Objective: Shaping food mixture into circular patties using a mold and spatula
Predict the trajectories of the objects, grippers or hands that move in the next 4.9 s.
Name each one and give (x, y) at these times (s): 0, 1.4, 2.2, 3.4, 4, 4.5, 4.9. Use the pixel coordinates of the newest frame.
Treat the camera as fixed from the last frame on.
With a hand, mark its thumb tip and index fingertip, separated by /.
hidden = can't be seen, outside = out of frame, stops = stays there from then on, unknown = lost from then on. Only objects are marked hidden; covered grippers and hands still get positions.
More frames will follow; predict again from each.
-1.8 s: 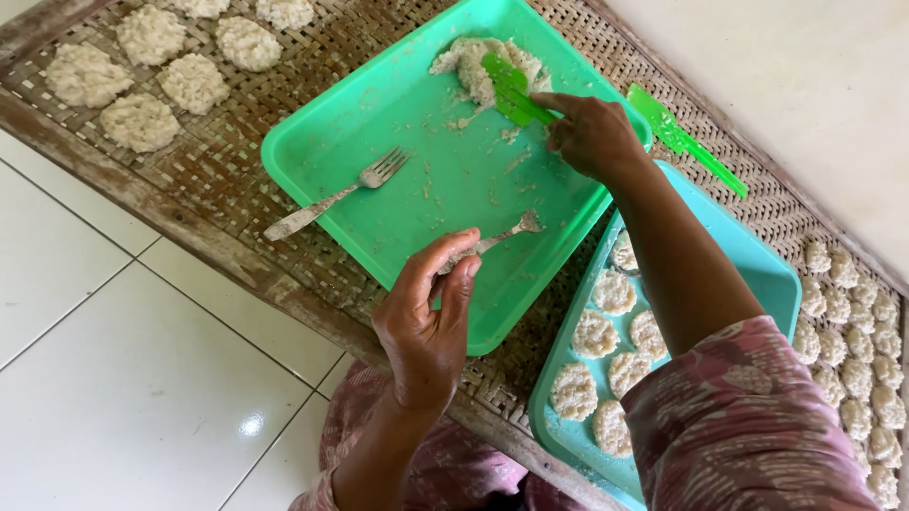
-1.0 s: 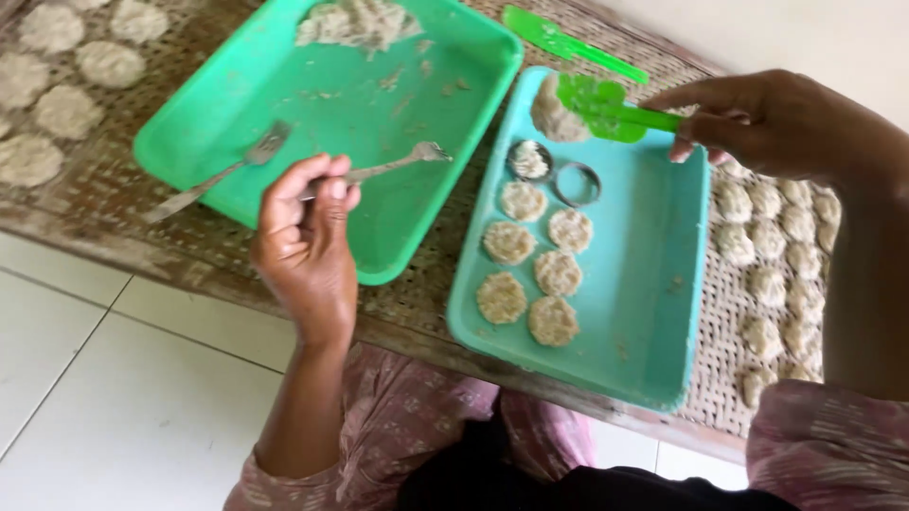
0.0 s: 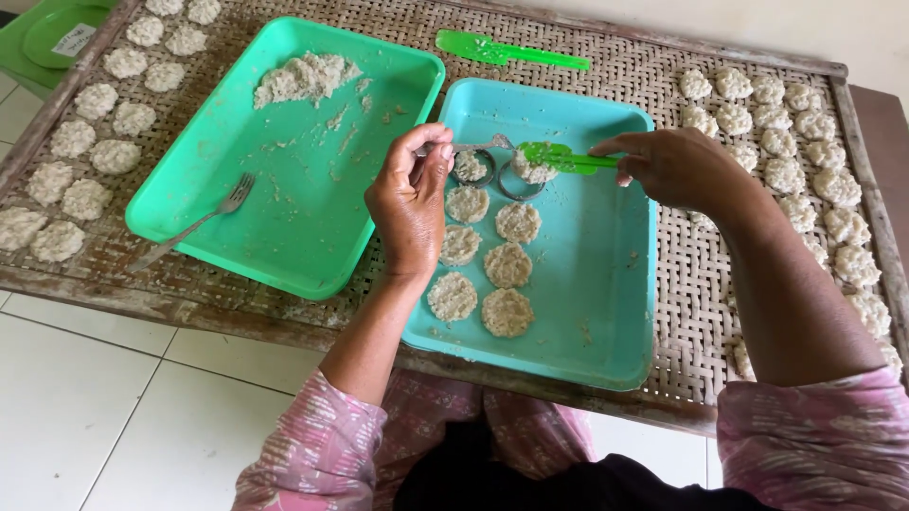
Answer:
green spatula with ring-ended handle: (574, 160) (587, 152) (569, 167) (567, 172) (557, 167) (578, 173) (576, 172)
scoop of white food mixture: (534, 168) (515, 183) stops
left hand: (450, 149)/(442, 132) (467, 150)/(460, 127) (462, 147)/(459, 128) (470, 143)/(467, 126) (463, 139)/(463, 121) (475, 151)/(471, 127) (466, 144)/(460, 120)
right hand: (623, 160)/(595, 150) (637, 154)/(612, 142) (613, 170)/(593, 159) (609, 183)/(593, 166) (597, 177)/(580, 163) (612, 176)/(599, 165) (620, 173)/(599, 159)

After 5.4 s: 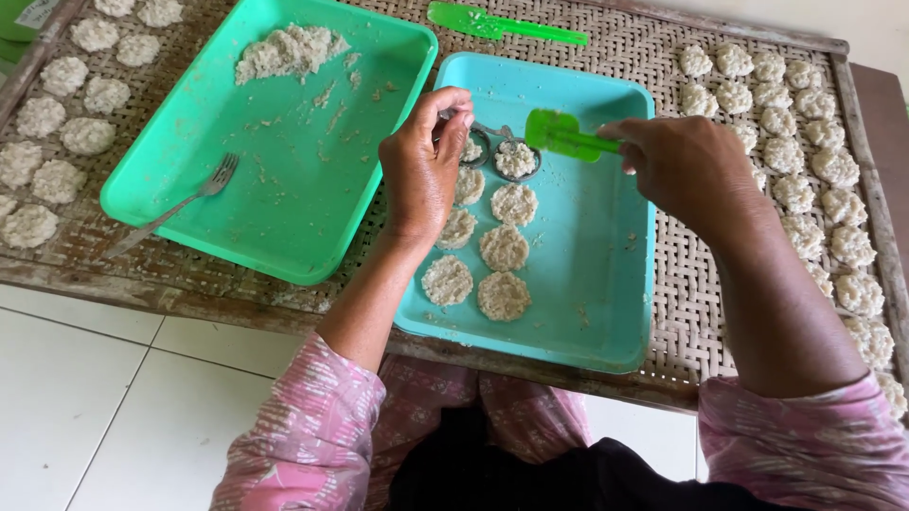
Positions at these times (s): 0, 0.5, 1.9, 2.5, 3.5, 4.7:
green spatula with ring-ended handle: (582, 141) (573, 142) (565, 143) (577, 147) (570, 142) (549, 148)
metal fork: (476, 125) (468, 112) (439, 117) (462, 126) (446, 133) (431, 123)
left hand: (468, 120)/(464, 98) (460, 109)/(452, 82) (432, 111)/(422, 87) (456, 123)/(451, 100) (443, 129)/(432, 103) (425, 118)/(413, 92)
right hand: (624, 143)/(606, 126) (610, 144)/(595, 127) (600, 143)/(584, 127) (617, 143)/(597, 138) (608, 145)/(591, 129) (585, 141)/(564, 134)

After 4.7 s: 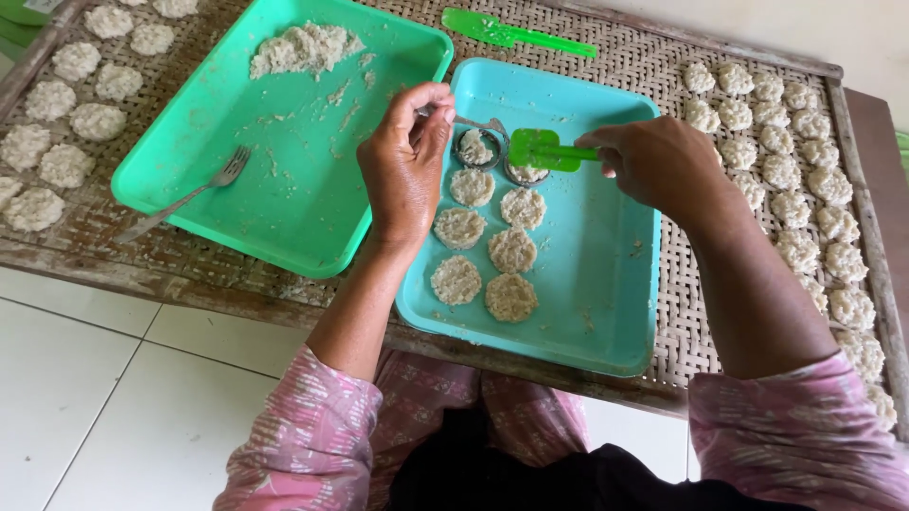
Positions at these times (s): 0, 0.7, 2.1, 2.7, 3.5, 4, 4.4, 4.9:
green spatula with ring-ended handle: (568, 152) (591, 153) (601, 150) (583, 158) (585, 166) (537, 146) (554, 141) (543, 142)
metal fork: (459, 121) (486, 127) (478, 136) (485, 133) (455, 124) (429, 122) (426, 132) (431, 132)
left hand: (453, 115)/(444, 89) (480, 125)/(476, 100) (473, 132)/(467, 108) (476, 128)/(471, 102) (449, 118)/(439, 91) (424, 119)/(412, 94) (417, 128)/(407, 103) (418, 127)/(408, 102)
right hand: (605, 147)/(584, 139) (629, 158)/(607, 143) (642, 147)/(622, 139) (621, 155)/(602, 150) (629, 161)/(605, 155) (565, 161)/(555, 138) (584, 150)/(574, 129) (569, 149)/(564, 130)

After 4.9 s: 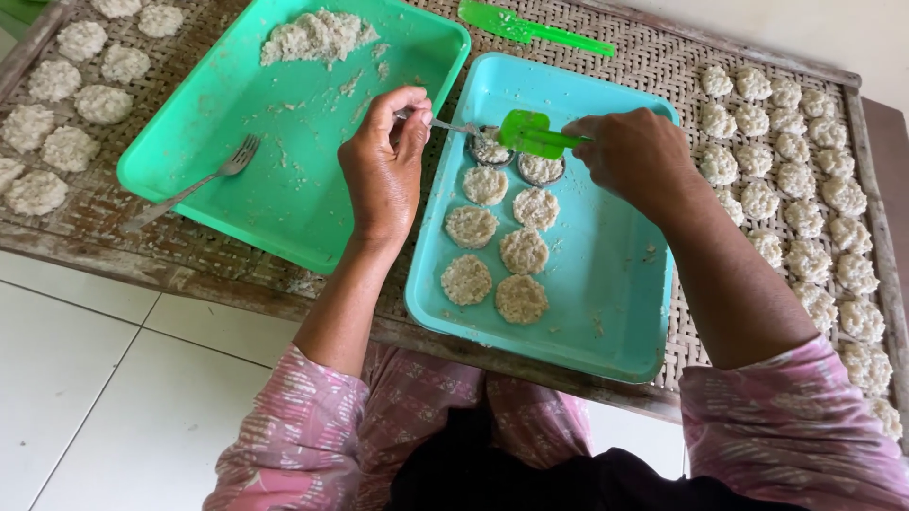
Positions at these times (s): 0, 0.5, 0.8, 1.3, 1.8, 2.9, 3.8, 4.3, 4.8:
green spatula with ring-ended handle: (554, 139) (549, 141) (556, 147) (562, 132) (553, 140) (534, 154) (557, 146) (536, 152) (558, 152)
metal fork: (442, 125) (449, 118) (443, 123) (439, 126) (415, 125) (405, 126) (450, 127) (425, 119) (447, 120)
left hand: (429, 119)/(420, 94) (444, 112)/(438, 90) (435, 116)/(429, 92) (431, 119)/(422, 94) (409, 124)/(404, 105) (399, 138)/(393, 117) (446, 122)/(447, 104) (413, 120)/(411, 100) (441, 117)/(439, 98)
right hand: (580, 147)/(576, 127) (583, 144)/(562, 125) (591, 149)/(571, 132) (596, 136)/(582, 123) (593, 152)/(576, 131) (582, 167)/(557, 146) (593, 156)/(575, 143) (579, 161)/(556, 145) (600, 161)/(582, 151)

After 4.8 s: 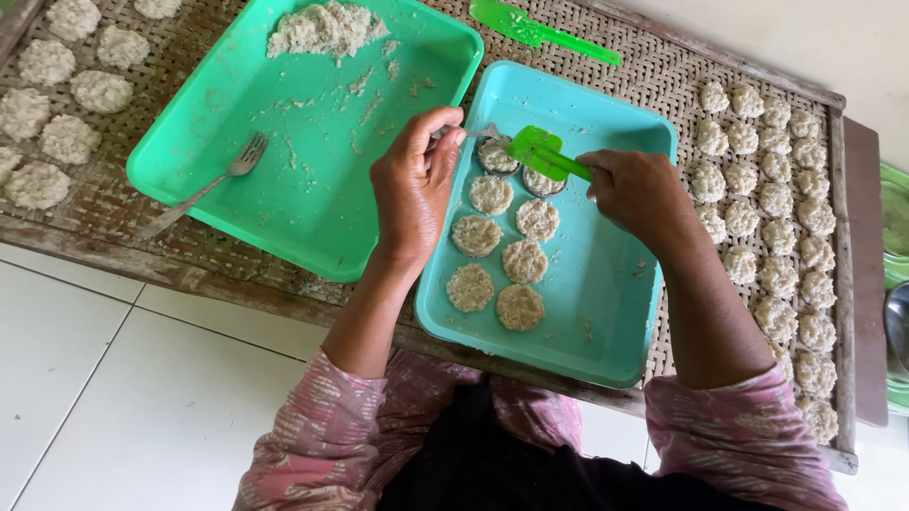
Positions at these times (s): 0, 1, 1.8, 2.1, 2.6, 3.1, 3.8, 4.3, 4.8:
green spatula with ring-ended handle: (560, 162) (550, 162) (558, 148) (558, 159) (568, 143) (566, 141) (569, 147) (571, 149) (567, 130)
left hand: (457, 130)/(457, 112) (447, 138)/(449, 120) (435, 130)/(433, 113) (434, 129)/(433, 113) (467, 147)/(461, 123) (453, 143)/(454, 127) (459, 140)/(461, 122) (457, 140)/(457, 121) (452, 141)/(452, 123)
right hand: (598, 174)/(582, 162) (588, 178)/(567, 157) (598, 153)/(578, 137) (600, 156)/(580, 142) (604, 145)/(586, 140) (610, 141)/(588, 128) (609, 148)/(589, 133) (612, 150)/(592, 134) (605, 138)/(584, 123)

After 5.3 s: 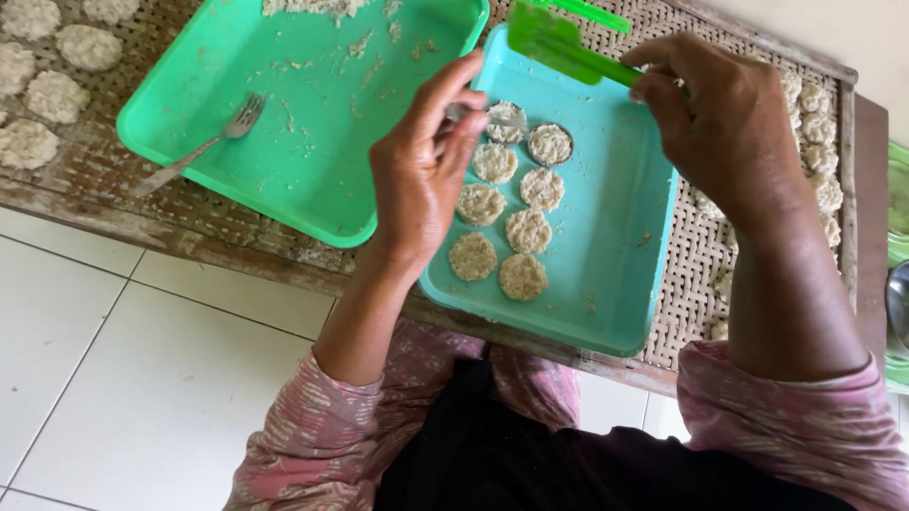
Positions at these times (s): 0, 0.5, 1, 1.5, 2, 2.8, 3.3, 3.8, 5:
green spatula with ring-ended handle: (588, 60) (487, 89) (401, 108) (407, 178) stops
metal fork: (473, 115) (492, 118) (428, 94) (441, 140) (446, 136) (448, 134) (448, 133) (451, 132) (445, 138)
metal ring mold: (504, 124) (504, 124) (504, 124) (504, 124) (513, 109) (517, 100) (532, 101) (542, 74) (528, 81)
left hand: (484, 113)/(469, 62) (496, 131)/(492, 86) (410, 115)/(394, 83) (422, 190)/(410, 174) (437, 190)/(421, 179) stops
right hand: (645, 75)/(633, 57) (527, 136)/(540, 117) (545, 178)/(530, 60) (538, 80)/(518, 75) (542, 93)/(518, 91) (530, 84)/(518, 80) (533, 91)/(528, 83) (571, 63)/(565, 62) (544, 138)/(552, 101)

